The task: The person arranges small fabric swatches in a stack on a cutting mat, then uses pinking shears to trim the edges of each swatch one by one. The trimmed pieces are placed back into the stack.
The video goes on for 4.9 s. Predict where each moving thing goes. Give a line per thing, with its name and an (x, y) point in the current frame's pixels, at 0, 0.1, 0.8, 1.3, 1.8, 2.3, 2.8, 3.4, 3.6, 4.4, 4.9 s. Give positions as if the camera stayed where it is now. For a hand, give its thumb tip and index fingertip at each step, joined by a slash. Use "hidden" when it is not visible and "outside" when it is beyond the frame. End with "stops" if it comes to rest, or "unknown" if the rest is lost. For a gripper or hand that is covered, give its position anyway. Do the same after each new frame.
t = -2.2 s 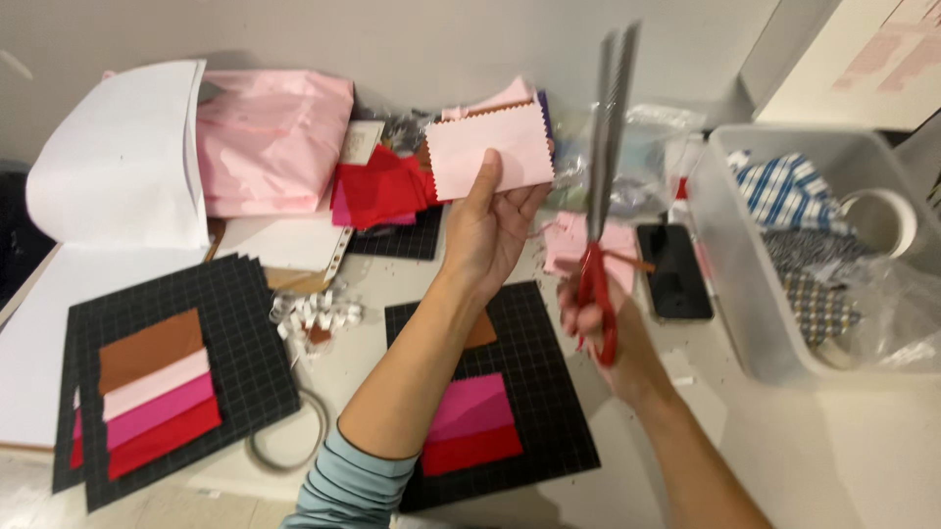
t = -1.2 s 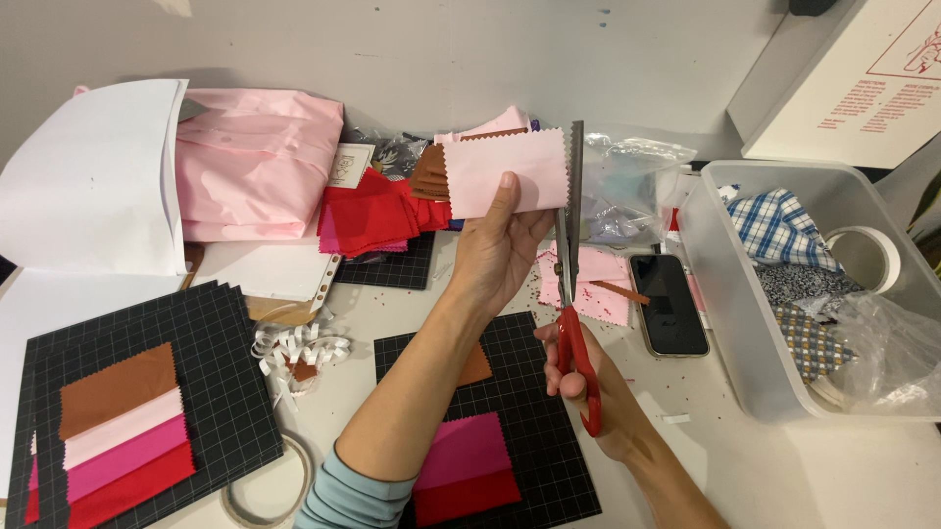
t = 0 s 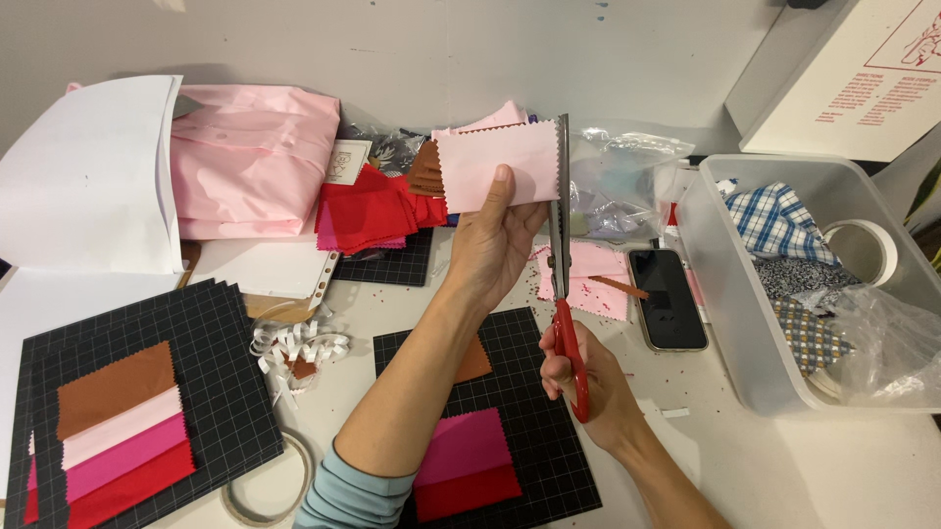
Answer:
red-handled pinking shears: (560, 281) (560, 281) (560, 280) (558, 280) (601, 268) (572, 288) (555, 296) (555, 290) stops
light pink fabric swatch: (498, 166) (498, 166) (498, 167) (494, 165) (495, 167) (479, 214) (476, 185) (483, 186) (483, 185) (487, 186) (491, 188)
left hand: (501, 171)/(518, 151) (503, 172)/(515, 153) (502, 171)/(514, 152) (498, 169)/(509, 147) (494, 165)/(526, 151) (479, 223)/(502, 196) (478, 192)/(493, 170) (484, 189)/(498, 165) (482, 185)/(498, 163) (489, 189)/(500, 164) (494, 191)/(503, 164)
right hand: (543, 356)/(542, 351) (547, 358)/(540, 348) (540, 352)/(539, 349) (534, 353)/(537, 351) (608, 335)/(556, 315) (586, 380)/(534, 337) (571, 387)/(530, 352) (565, 374)/(535, 352) (569, 376)/(532, 352) (576, 370)/(533, 351) (569, 367)/(535, 350)

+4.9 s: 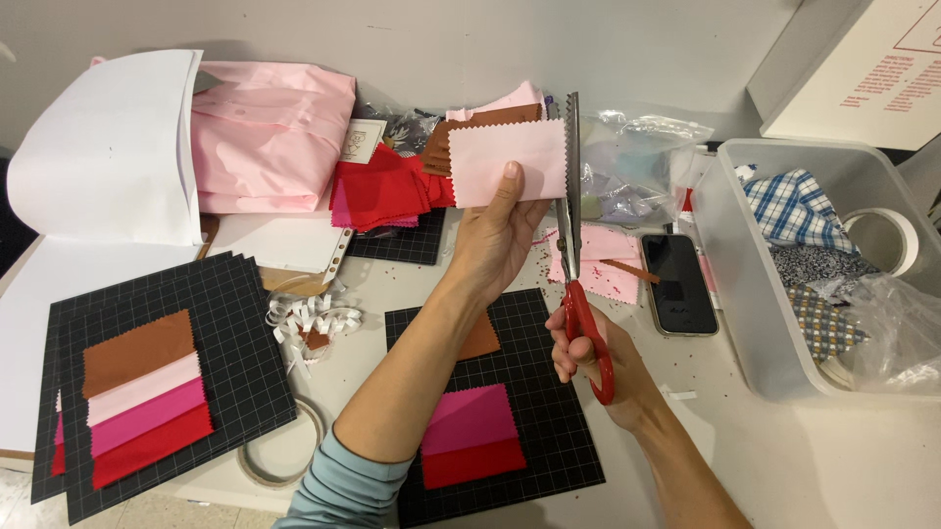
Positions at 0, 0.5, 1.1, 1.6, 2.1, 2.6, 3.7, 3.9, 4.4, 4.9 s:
red-handled pinking shears: (572, 263) (568, 261) (569, 261) (570, 259) (570, 260) (570, 259) (629, 240) (644, 239) (575, 274) (532, 294)
light pink fabric swatch: (507, 163) (506, 161) (506, 160) (504, 160) (504, 159) (503, 159) (518, 171) (523, 232) (492, 351) (481, 385)
left hand: (511, 166)/(520, 140) (511, 168)/(522, 143) (510, 167)/(521, 141) (508, 166)/(520, 139) (507, 165)/(519, 137) (506, 162)/(518, 137) (519, 172)/(540, 146) (528, 236)/(535, 221) (455, 355)/(448, 312) (433, 371)/(444, 354)
right hand: (580, 341)/(546, 327) (571, 340)/(545, 326) (566, 337)/(546, 327) (557, 334)/(548, 329) (553, 333)/(551, 330) (550, 329)/(550, 330) (609, 324)/(585, 276) (580, 298)/(600, 261) (529, 354)/(544, 330) (510, 383)/(525, 355)

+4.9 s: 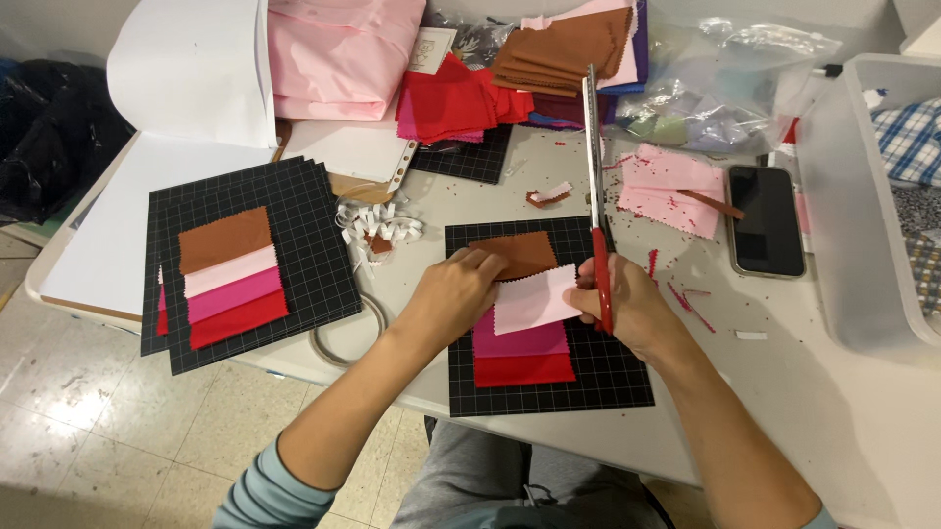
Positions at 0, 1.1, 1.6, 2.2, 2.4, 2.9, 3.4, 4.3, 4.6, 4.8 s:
red-handled pinking shears: (597, 212) (594, 222) (599, 210) (595, 210) (596, 211) (597, 208) (620, 200) (641, 201) stops
light pink fabric swatch: (534, 300) (540, 309) (539, 309) (541, 308) (542, 308) (541, 308) (542, 308) (554, 306) (560, 305) (535, 294)
brown fabric swatch: (515, 254) (515, 254) (515, 254) (515, 254) (515, 254) (515, 254) (515, 254) (545, 253) (543, 265) (523, 254)
left hand: (487, 282)/(499, 267) (510, 287)/(511, 296) (509, 287)/(518, 296) (511, 286)/(520, 291) (510, 284)/(521, 291) (500, 268)/(511, 273) (524, 276)/(533, 273) (521, 319)/(541, 295) (523, 304)/(545, 291) (503, 288)/(522, 278)
right hand: (564, 299)/(581, 276) (587, 302)/(598, 284) (594, 293)/(599, 270) (586, 297)/(587, 273) (591, 299)/(591, 276) (592, 298)/(590, 272) (608, 283)/(610, 265) (619, 274)/(624, 265) stops

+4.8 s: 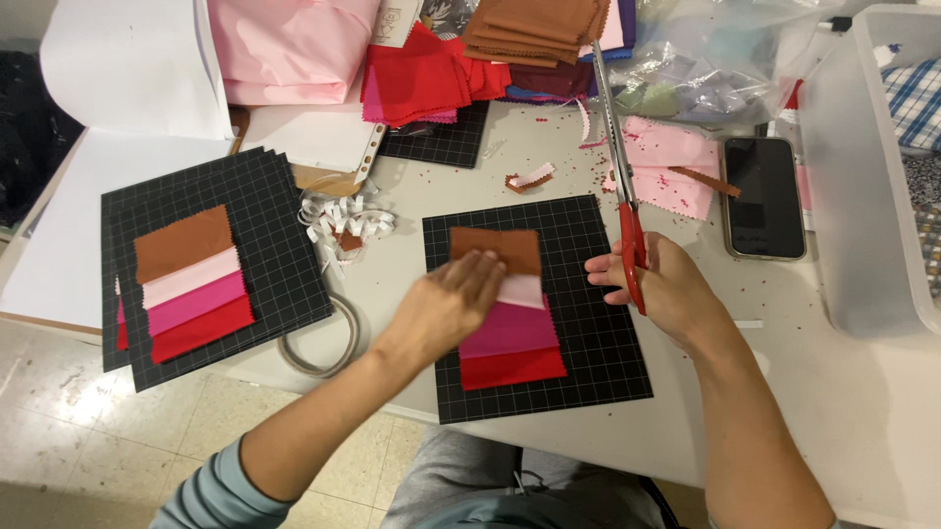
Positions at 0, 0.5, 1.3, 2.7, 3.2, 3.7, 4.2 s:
red-handled pinking shears: (625, 185) (623, 189) (619, 191) (557, 179) stops
light pink fabric swatch: (515, 289) (469, 286) stops
magenta fabric swatch: (510, 329) (510, 329) (509, 324) (487, 324) stops
brown fabric swatch: (496, 251) (468, 238) stops
left hand: (479, 285)/(499, 273) (451, 312)/(483, 285) (482, 339)/(493, 328) (460, 341)/(473, 323) (460, 338)/(473, 324) (478, 338)/(496, 324) (486, 355)/(515, 328)
right hand: (601, 267)/(608, 258) (599, 271)/(607, 258) (595, 277)/(604, 259) (544, 267)/(544, 249) stops

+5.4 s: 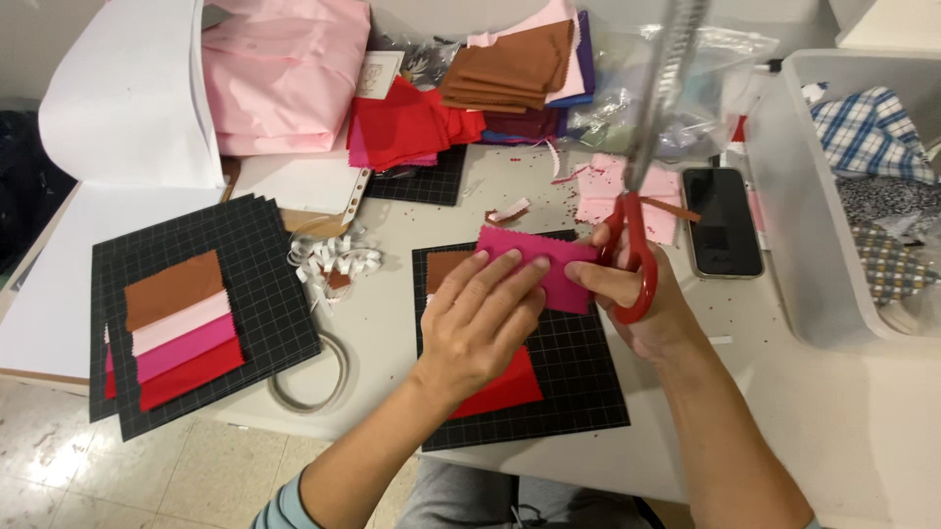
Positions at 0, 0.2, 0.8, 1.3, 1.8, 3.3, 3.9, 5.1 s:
red-handled pinking shears: (635, 173) (677, 161) (671, 160) (595, 189) stops
magenta fabric swatch: (535, 267) (552, 259) (533, 110) (515, 38) (529, 39) (526, 44) stops
left hand: (544, 290)/(543, 294) (557, 303)/(488, 238) (538, 113)/(566, 101) (524, 43)/(528, 19) (545, 49)/(550, 81) (538, 53)/(550, 62) (536, 53)/(545, 74) (534, 53)/(550, 40)
right hand: (578, 271)/(598, 252) (590, 261)/(623, 225) (627, 238)/(615, 207) (588, 289)/(560, 234) (596, 284)/(558, 236) (567, 274)/(562, 261) (557, 269)/(561, 266) (558, 266)/(560, 265)

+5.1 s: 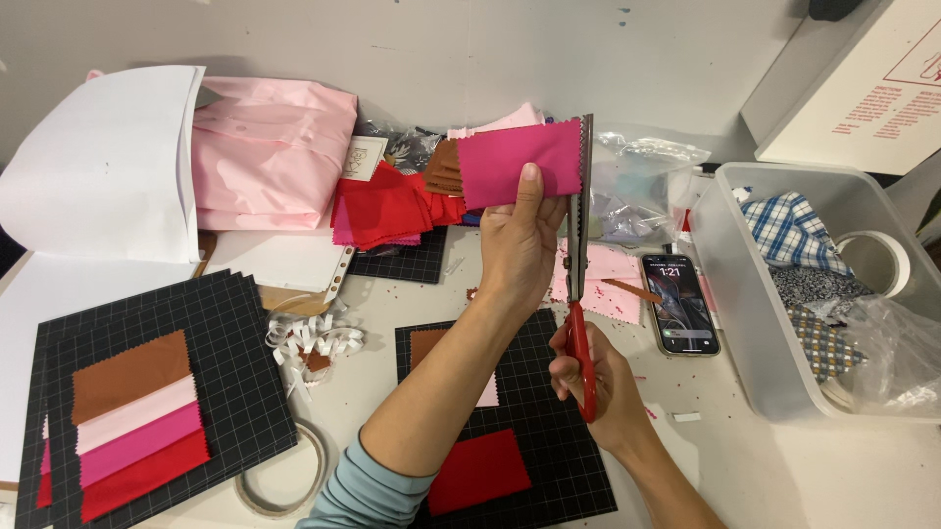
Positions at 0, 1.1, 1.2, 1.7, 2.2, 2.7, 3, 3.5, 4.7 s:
left hand: (531, 170)/(542, 158) (531, 168)/(537, 181) (532, 168)/(536, 189) (529, 168)/(538, 189) (526, 166)/(525, 197) (525, 167)/(526, 196) (526, 169)/(535, 177) (524, 168)/(526, 200) (521, 168)/(531, 149)
right hand: (551, 355)/(550, 352) (578, 366)/(548, 338) (583, 368)/(550, 339) (569, 362)/(552, 341) (564, 360)/(556, 354) (561, 358)/(557, 361) (559, 362)/(556, 353) (555, 357)/(554, 356) (559, 347)/(560, 345)

